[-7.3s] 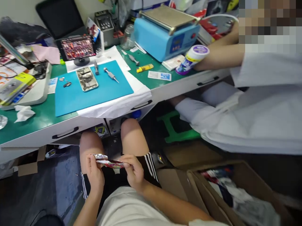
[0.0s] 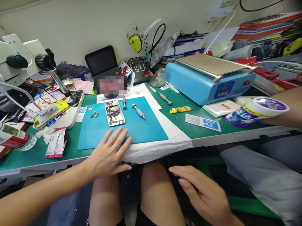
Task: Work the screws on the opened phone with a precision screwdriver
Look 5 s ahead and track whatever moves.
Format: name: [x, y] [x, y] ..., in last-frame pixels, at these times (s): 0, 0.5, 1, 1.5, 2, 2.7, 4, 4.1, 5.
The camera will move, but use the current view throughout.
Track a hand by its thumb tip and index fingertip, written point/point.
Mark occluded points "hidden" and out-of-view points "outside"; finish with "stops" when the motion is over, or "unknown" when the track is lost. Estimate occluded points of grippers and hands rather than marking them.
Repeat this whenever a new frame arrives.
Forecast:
dark gray precision screwdriver: [124, 102] [124, 102] [126, 104] [122, 100] [114, 101] [109, 107] stops
left hand: [132, 168]/[132, 141] [132, 163]/[136, 143] [130, 155]/[137, 144] [129, 156]/[137, 144] [129, 157]/[137, 144] [130, 157]/[136, 144] [130, 156]/[136, 144] stops
right hand: [177, 178]/[169, 171] [130, 98]/[125, 100] [129, 104]/[128, 108] [126, 100]/[124, 101] [118, 110]/[111, 94] [114, 116]/[106, 103] [114, 113]/[107, 105] [113, 114]/[107, 106] [115, 113]/[105, 101]

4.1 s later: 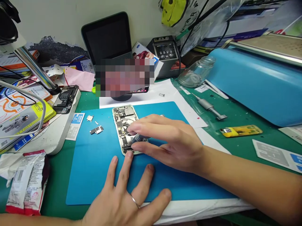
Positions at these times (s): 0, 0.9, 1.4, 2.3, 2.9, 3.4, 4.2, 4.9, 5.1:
dark gray precision screwdriver: [137, 139] [135, 136] [136, 132] [136, 135] [129, 143] [130, 142] [131, 138] [130, 141] [130, 145]
left hand: [158, 213]/[167, 190] [157, 210]/[169, 191] [157, 209]/[169, 191] [157, 209]/[169, 191] stops
right hand: [135, 144]/[129, 135] [137, 141]/[123, 124] [139, 138]/[127, 114] [137, 141]/[134, 124] [131, 150]/[128, 135] [132, 149]/[127, 135] [132, 142]/[131, 129] [135, 145]/[133, 137] [137, 148]/[136, 145]

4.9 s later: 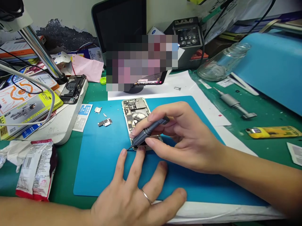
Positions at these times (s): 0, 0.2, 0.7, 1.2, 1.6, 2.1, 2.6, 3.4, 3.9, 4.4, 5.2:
dark gray precision screwdriver: [146, 132] [146, 138] [157, 138] [167, 124] [170, 124] [151, 128] [145, 131] [141, 128] stops
left hand: [166, 204]/[182, 188] [165, 204]/[183, 190] [163, 194]/[181, 188] [165, 203]/[180, 191] [166, 202]/[182, 188] [165, 197]/[182, 185] [167, 199]/[183, 186] stops
right hand: [148, 138]/[150, 129] [151, 141]/[155, 138] [152, 145]/[150, 129] [156, 133]/[163, 107] [155, 132]/[168, 99] [145, 134]/[137, 112] [143, 138]/[133, 120] [142, 134]/[128, 113] [139, 136]/[129, 118] [136, 138]/[127, 118] [139, 134]/[127, 116]

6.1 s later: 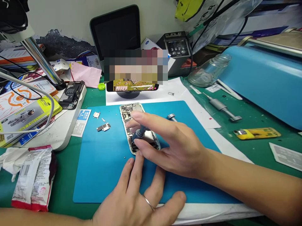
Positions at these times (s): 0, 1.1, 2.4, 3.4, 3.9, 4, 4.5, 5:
dark gray precision screwdriver: [139, 133] [140, 133] [137, 141] [166, 159] [182, 189] [186, 196] [186, 112] [163, 117]
left hand: [167, 202]/[181, 186] [166, 203]/[184, 188] [167, 204]/[182, 192] [162, 213]/[186, 197] unknown
right hand: [138, 139]/[127, 117] [141, 139]/[127, 119] [138, 152]/[129, 125] [149, 157]/[136, 149] unknown

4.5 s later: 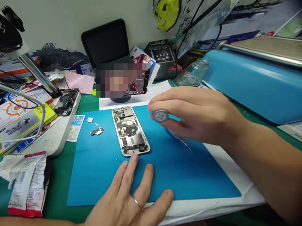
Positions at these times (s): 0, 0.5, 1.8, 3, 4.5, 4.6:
dark gray precision screwdriver: [159, 116] [150, 119] [148, 117] stops
silver-gray precision screwdriver: [176, 136] [176, 136] [162, 106] [163, 96] [151, 119] [139, 131]
left hand: [156, 204]/[171, 185] [154, 207]/[170, 188] [156, 210]/[170, 187] [155, 206]/[170, 187] stops
right hand: [151, 117]/[142, 119] [151, 117]/[146, 123] [170, 88]/[161, 94] [158, 100]/[157, 82] [145, 122]/[150, 93] [138, 133]/[138, 111]

